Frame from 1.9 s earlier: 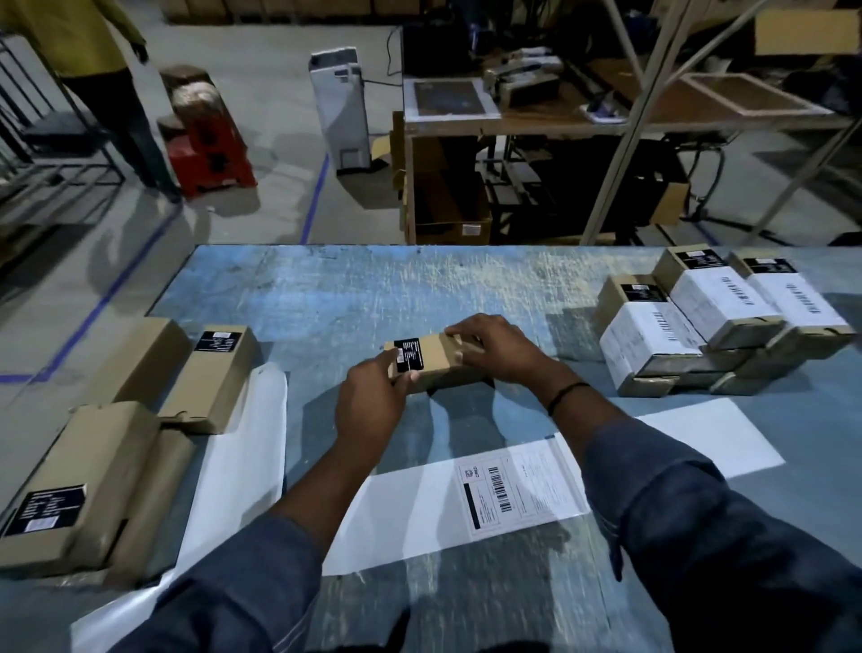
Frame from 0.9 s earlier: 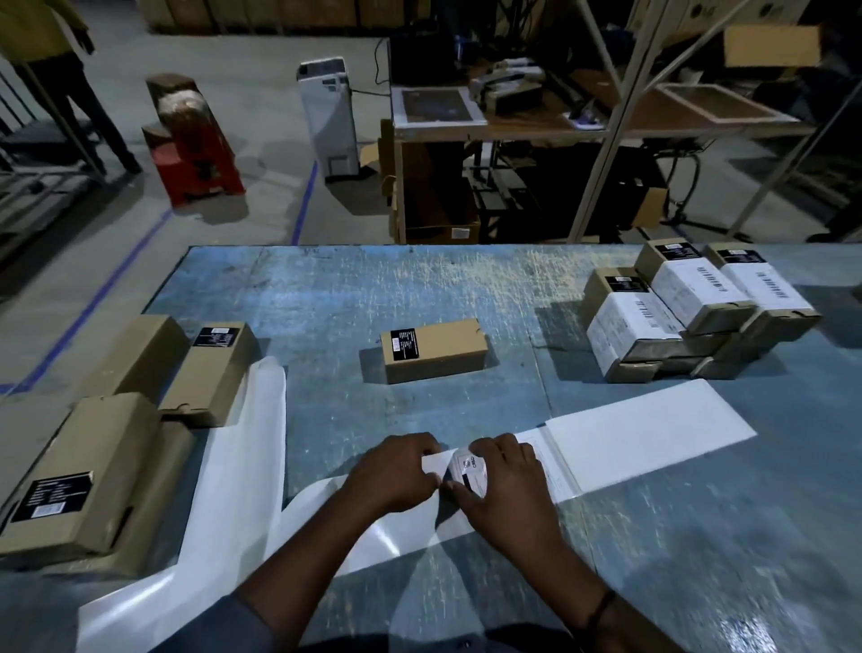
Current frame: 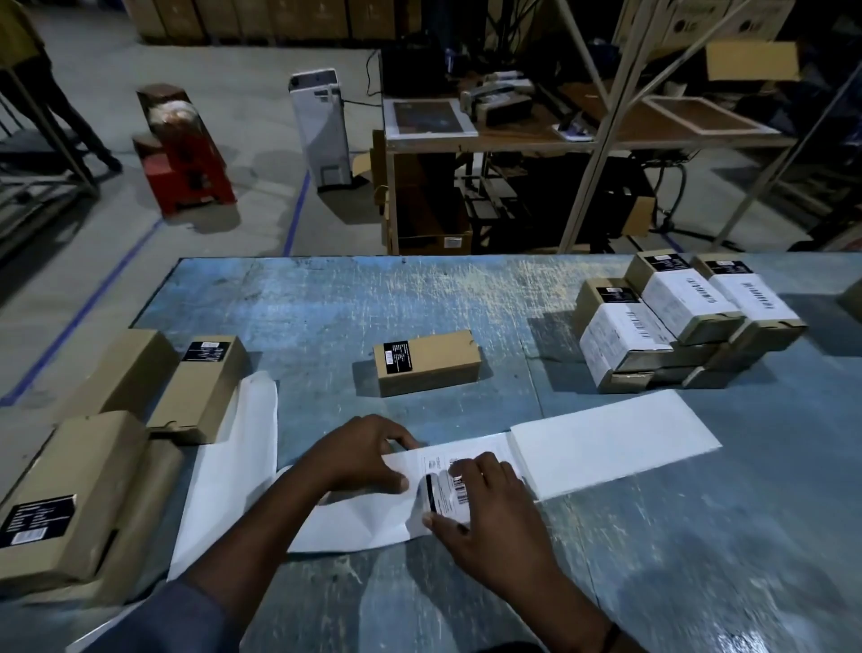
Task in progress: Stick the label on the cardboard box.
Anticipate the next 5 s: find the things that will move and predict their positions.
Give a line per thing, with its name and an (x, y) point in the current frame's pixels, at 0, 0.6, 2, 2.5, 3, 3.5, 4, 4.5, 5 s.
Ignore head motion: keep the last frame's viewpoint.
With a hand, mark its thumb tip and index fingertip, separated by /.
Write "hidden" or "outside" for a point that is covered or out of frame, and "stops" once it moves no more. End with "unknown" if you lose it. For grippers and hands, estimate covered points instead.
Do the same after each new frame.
white barcode shipping label: (455, 487) (462, 474) (463, 464) (460, 463) (452, 468) (454, 469) (452, 464) (452, 460) (443, 474)
left hand: (411, 484)/(415, 452) (425, 492)/(439, 452) (425, 508)/(431, 416) (415, 495)/(427, 410) (406, 500)/(428, 426) (397, 509)/(426, 445) (402, 510)/(429, 430) (412, 467)/(400, 413) (407, 503)/(382, 446)
right hand: (425, 517)/(449, 475) (428, 506)/(454, 480) (427, 505)/(435, 476) (425, 519)/(438, 515) (431, 513)/(433, 505) (417, 528)/(432, 527) (413, 510)/(420, 517) (416, 493)/(422, 509) (472, 479)/(475, 494)

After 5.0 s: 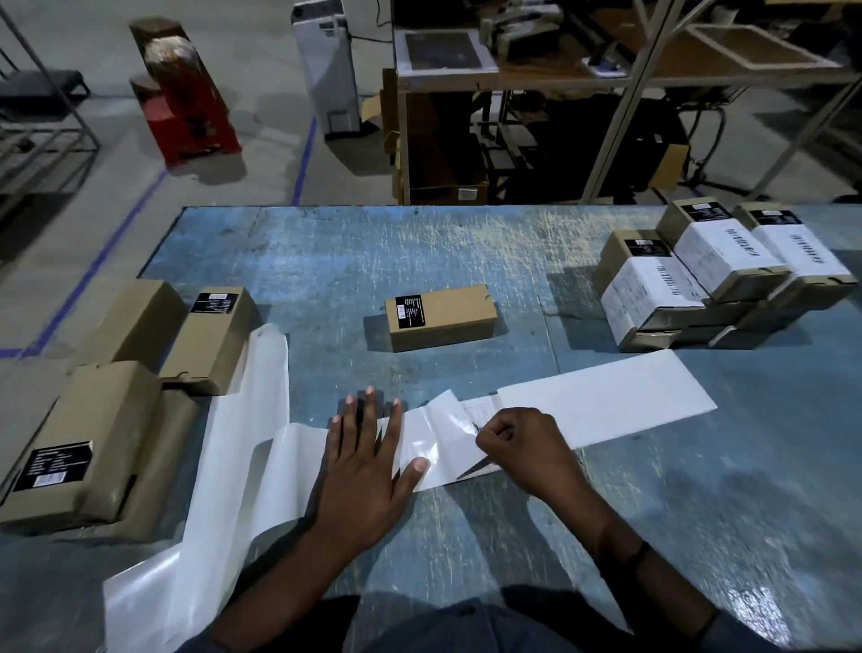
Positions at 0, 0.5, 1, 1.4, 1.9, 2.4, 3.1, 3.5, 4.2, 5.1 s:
white barcode shipping label: (455, 431) (496, 413) (526, 410) (545, 421) (462, 422) (501, 364) (459, 299) (458, 304) (460, 310) (456, 315)
long white label backing strip: (415, 444) (446, 431) (438, 429) (449, 417) stops
left hand: (419, 458)/(394, 402) (441, 437)/(435, 379) (394, 434)/(416, 391) (494, 458)/(478, 378) (449, 396)/(466, 394) (432, 343)/(433, 332) (418, 301)/(402, 295) (419, 302)/(405, 297) (423, 302)/(404, 298) (429, 313)/(411, 275)
right hand: (485, 437)/(488, 451) (531, 426)/(536, 444) (595, 407)/(600, 428) (550, 394)/(553, 410) (509, 390)/(512, 390) (531, 354)/(534, 365) (478, 290)/(481, 300) (477, 292)/(479, 298) (472, 297)/(517, 287) (470, 316)/(489, 272)

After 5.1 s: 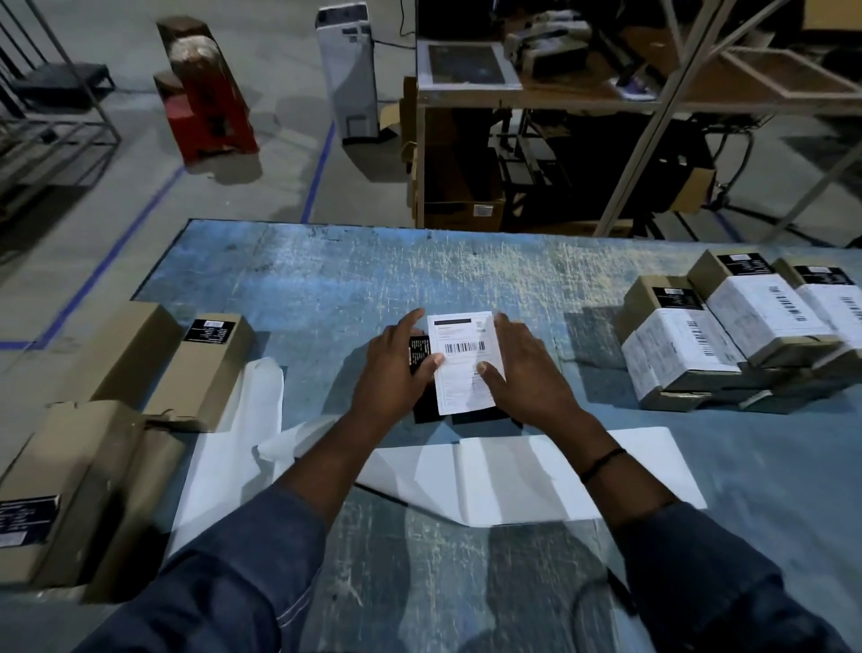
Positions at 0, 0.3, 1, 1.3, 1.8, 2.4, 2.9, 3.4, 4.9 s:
small cardboard box with black sticker: (455, 362) (456, 370) (464, 371) (464, 367) (458, 364) (461, 378) (458, 385) stops
white barcode shipping label: (465, 359) (467, 374) (470, 386) (470, 383) (470, 367) (467, 351) (468, 372) stops
left hand: (436, 356)/(419, 313) (441, 370)/(447, 333) (444, 376)/(436, 338) (439, 375)/(429, 341) (419, 400)/(430, 344) (441, 377)/(449, 350) (445, 404)/(450, 360) (453, 388)/(451, 380) (440, 391)/(447, 358)
right hand: (480, 362)/(502, 314) (482, 382)/(471, 331) (480, 382)/(489, 330) (482, 380)/(514, 357) (505, 388)/(496, 328) (478, 389)/(477, 355) (488, 395)/(478, 364) (484, 378)/(480, 376) (467, 396)/(478, 372)

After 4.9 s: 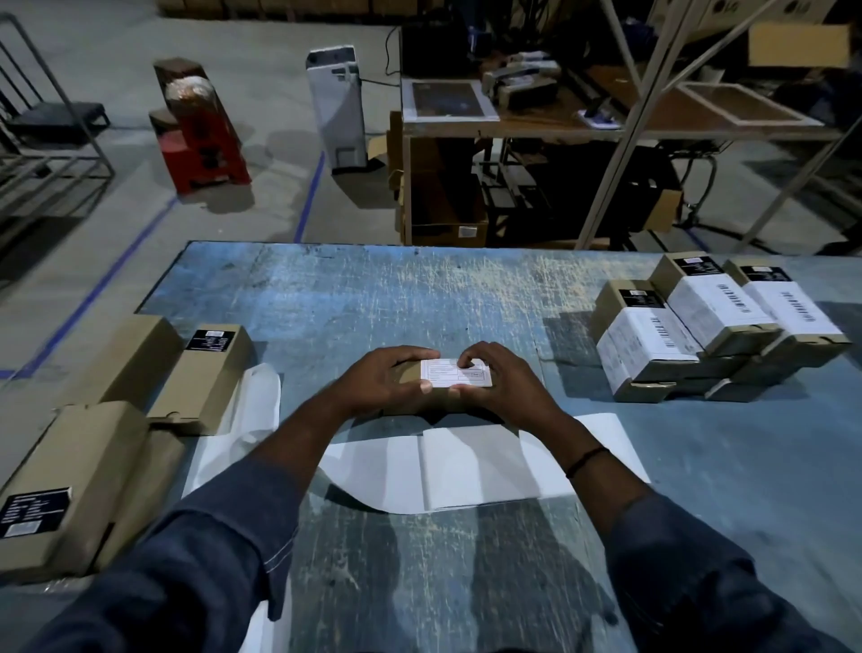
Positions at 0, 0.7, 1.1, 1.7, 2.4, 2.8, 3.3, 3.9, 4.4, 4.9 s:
small cardboard box with black sticker: (444, 384) (443, 381) (442, 381) (448, 384) (448, 405) (454, 410) (631, 297) (651, 298) (664, 301) (664, 301)
white barcode shipping label: (455, 373) (456, 371) (459, 370) (458, 372) (458, 403) (458, 409) (639, 307) (654, 302) (671, 303) (671, 303)
long white label backing strip: (428, 469) (428, 469) (428, 469) (428, 469) (428, 469) (428, 469) (428, 469) (428, 469) (428, 469) (407, 453)
left hand: (429, 386)/(435, 357) (415, 401)/(421, 360) (423, 411)/(423, 360) (421, 412)/(422, 360) (431, 421)/(414, 383) (423, 418)/(449, 387) (618, 355)/(615, 320) (641, 324)/(654, 293) (503, 398)/(498, 372) (392, 472)/(391, 438)
right hand: (454, 390)/(464, 368) (477, 393)/(495, 363) (433, 377)/(484, 368) (501, 385)/(494, 363) (483, 414)/(491, 391) (457, 437)/(462, 382) (643, 336)/(677, 301) (669, 322)/(702, 308) (544, 416)/(552, 387) (416, 484)/(431, 437)

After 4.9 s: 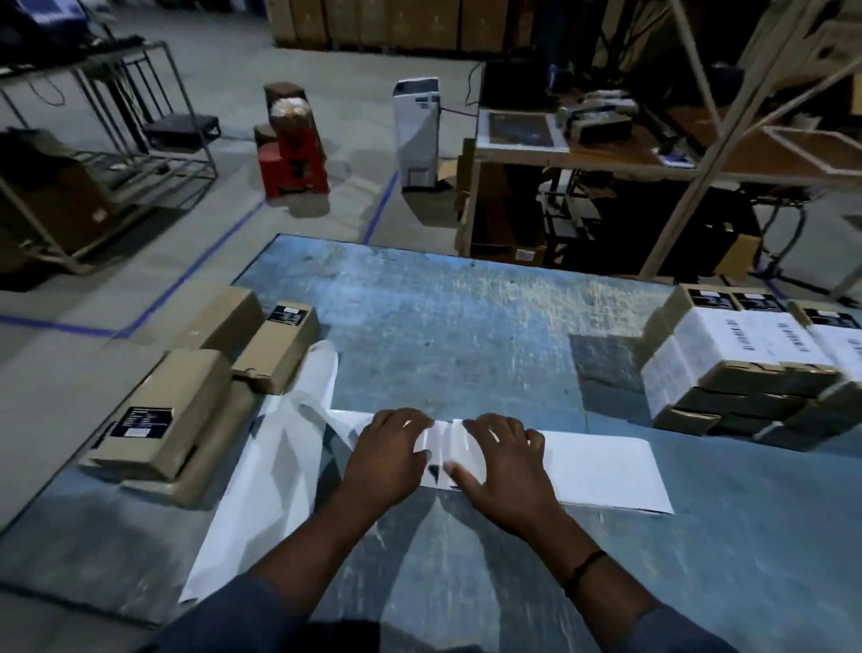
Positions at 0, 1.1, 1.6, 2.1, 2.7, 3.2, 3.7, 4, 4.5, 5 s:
small cardboard box with black sticker: (276, 346) (276, 346) (276, 346) (276, 346) (276, 346) (276, 346) (288, 327) (311, 327) (456, 373) (481, 369)
long white label backing strip: (438, 454) (494, 457) (511, 454) (490, 462) (456, 503) (349, 489) stops
left hand: (426, 451)/(429, 422) (485, 452)/(491, 434) (512, 446)/(534, 419) (464, 478)/(457, 446) (383, 472)/(375, 450) (311, 393)/(294, 366) (282, 360)/(248, 332) (322, 325)/(267, 316) (418, 392)/(423, 357) (442, 391)/(455, 358)
right hand: (447, 464)/(465, 427) (728, 451)/(722, 423) (568, 465)/(574, 427) (558, 502)/(572, 468) (459, 493)/(471, 478) (354, 389)/(357, 389) (292, 325)/(296, 318) (320, 317)/(317, 306) (484, 377)/(477, 354) (516, 389)/(513, 355)

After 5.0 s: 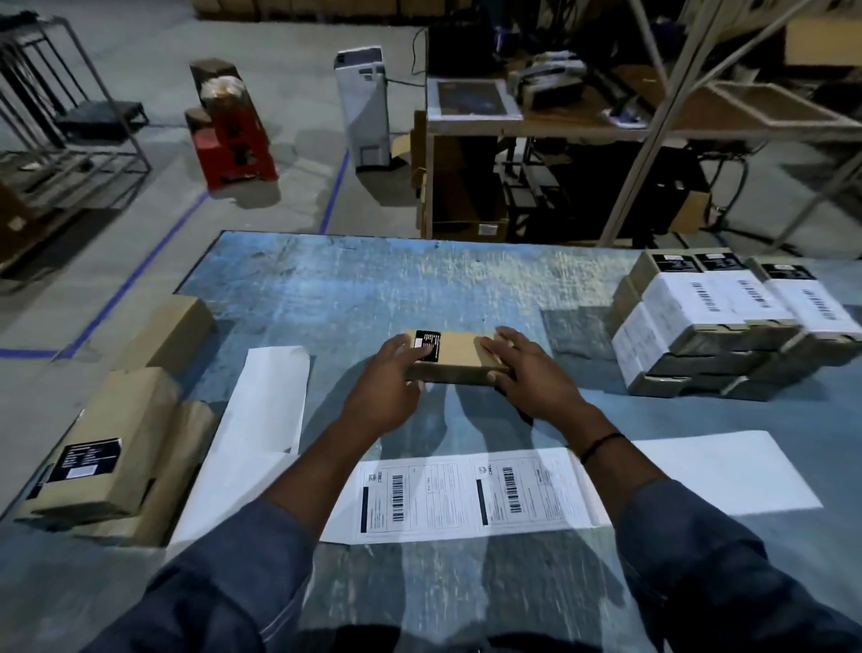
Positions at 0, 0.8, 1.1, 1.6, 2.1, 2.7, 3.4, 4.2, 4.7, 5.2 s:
white barcode shipping label: (411, 499) (397, 500) (393, 482) (384, 500) (426, 482) (448, 488) (535, 454) (456, 477) (508, 454) (498, 466)
long white label backing strip: (465, 495) (363, 494) (358, 501) (348, 506) (361, 481) (357, 480) (405, 472) stops
left hand: (417, 385)/(426, 349) (350, 483)/(333, 477) (360, 478)/(363, 477) (356, 488)/(360, 489) (317, 472)/(323, 468) (405, 489)/(414, 439) (392, 466)/(404, 435) (439, 480)/(436, 479) (456, 432)/(449, 402) (474, 441)/(471, 406)
right hand: (492, 374)/(486, 339) (391, 488)/(393, 473) (357, 480)/(388, 474) (364, 491)/(376, 491) (436, 473)/(439, 484) (463, 474)/(467, 484) (542, 438)/(542, 449) (471, 465)/(477, 422) (535, 435)/(538, 439) (541, 446)/(544, 449)

